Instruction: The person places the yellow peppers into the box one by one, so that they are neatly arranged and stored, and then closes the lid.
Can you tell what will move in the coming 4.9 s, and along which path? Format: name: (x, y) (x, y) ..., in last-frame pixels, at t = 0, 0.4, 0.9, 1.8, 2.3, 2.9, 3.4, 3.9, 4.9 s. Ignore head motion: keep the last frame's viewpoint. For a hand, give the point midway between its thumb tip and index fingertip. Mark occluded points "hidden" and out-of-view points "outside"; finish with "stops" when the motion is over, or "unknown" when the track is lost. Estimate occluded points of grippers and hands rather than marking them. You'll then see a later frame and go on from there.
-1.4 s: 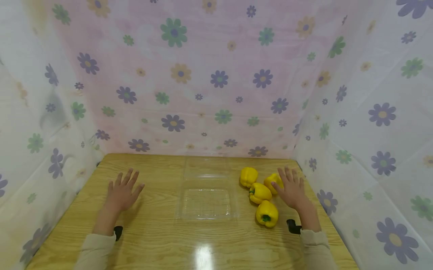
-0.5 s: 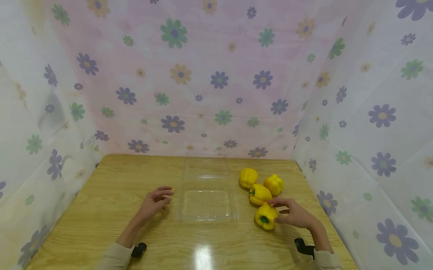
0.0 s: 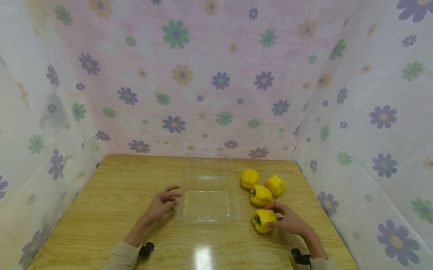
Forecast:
yellow bell pepper: (264, 221) (263, 220) (263, 221) (262, 221) (262, 221) (263, 218) (263, 214) (255, 213) (244, 211)
right hand: (270, 218) (269, 218) (269, 219) (269, 219) (267, 221) (268, 219) (268, 213) (262, 212) (251, 210)

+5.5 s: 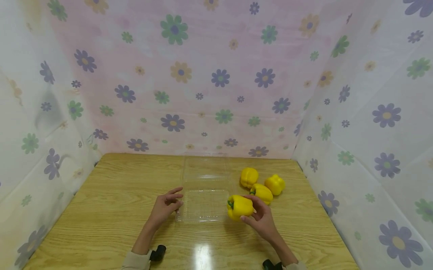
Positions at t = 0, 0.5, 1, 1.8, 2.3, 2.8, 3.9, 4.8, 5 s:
yellow bell pepper: (240, 208) (234, 205) (229, 204) (218, 201) (210, 200) (205, 203) (198, 196) (195, 193) (195, 193)
right hand: (247, 207) (241, 205) (236, 203) (223, 200) (214, 199) (207, 201) (200, 193) (197, 192) (197, 192)

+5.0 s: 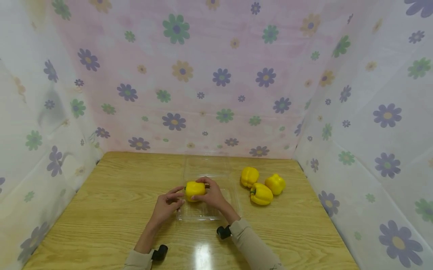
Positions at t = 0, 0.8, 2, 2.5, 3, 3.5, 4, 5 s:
right hand: (197, 190) (199, 189) (207, 184) (225, 187) (242, 195) (266, 194) (274, 192) (271, 192)

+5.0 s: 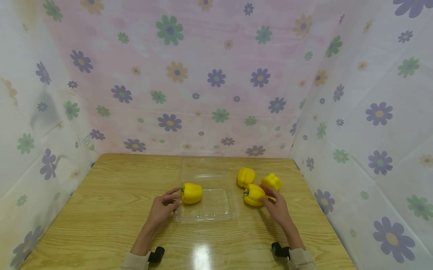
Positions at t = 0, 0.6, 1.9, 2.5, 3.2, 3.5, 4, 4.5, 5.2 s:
yellow bell pepper: (254, 195) (254, 195) (253, 194) (252, 192) (252, 191) (252, 191) (248, 194) (244, 194) (237, 194)
right hand: (267, 192) (263, 192) (259, 192) (258, 190) (258, 190) (258, 192) (255, 193) (250, 194) (244, 194)

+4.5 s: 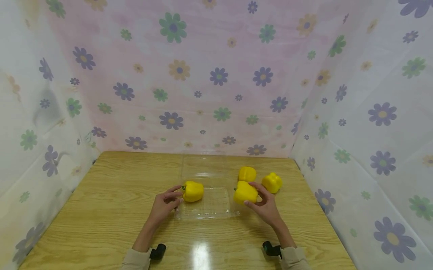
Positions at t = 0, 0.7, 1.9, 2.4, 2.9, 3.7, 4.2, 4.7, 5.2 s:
yellow bell pepper: (246, 193) (239, 193) (229, 194) (225, 194) (220, 193) (216, 193) (214, 193) stops
right hand: (251, 193) (245, 193) (234, 192) (229, 192) (223, 191) (219, 189) stops

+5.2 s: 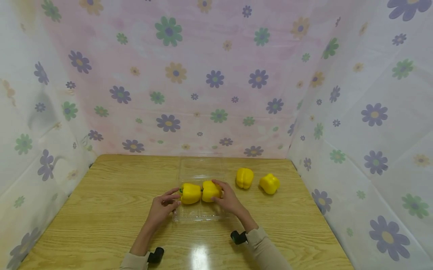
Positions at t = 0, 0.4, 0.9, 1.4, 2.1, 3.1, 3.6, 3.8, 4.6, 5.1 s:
right hand: (216, 190) (216, 190) (220, 187) (230, 187) (247, 187) (251, 180) (249, 175) (248, 173) (246, 173) (244, 178)

